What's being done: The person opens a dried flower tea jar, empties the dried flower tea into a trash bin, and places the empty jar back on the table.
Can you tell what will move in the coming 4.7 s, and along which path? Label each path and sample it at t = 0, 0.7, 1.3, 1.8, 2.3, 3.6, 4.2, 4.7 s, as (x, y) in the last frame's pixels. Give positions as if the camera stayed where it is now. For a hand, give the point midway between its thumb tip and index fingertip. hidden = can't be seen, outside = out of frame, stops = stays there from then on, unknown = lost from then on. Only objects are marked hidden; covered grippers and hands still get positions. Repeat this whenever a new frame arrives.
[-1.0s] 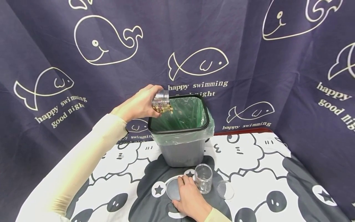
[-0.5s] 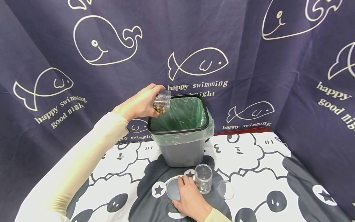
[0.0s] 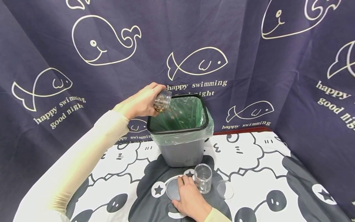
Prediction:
wide clear plastic tea jar: (162, 101) (163, 101) (167, 102) (168, 104) hidden hidden hidden (170, 103)
left hand: (164, 101) (164, 101) (168, 101) (171, 102) (175, 103) (179, 105) (171, 103) (170, 100)

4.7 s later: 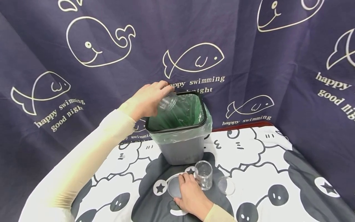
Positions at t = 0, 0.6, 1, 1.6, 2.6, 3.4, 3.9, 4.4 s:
wide clear plastic tea jar: (166, 101) (161, 96) (152, 97) (138, 118) (151, 168) (153, 180) stops
left hand: (167, 98) (164, 97) (157, 99) (145, 118) (157, 168) (159, 180) (159, 185) (158, 183)

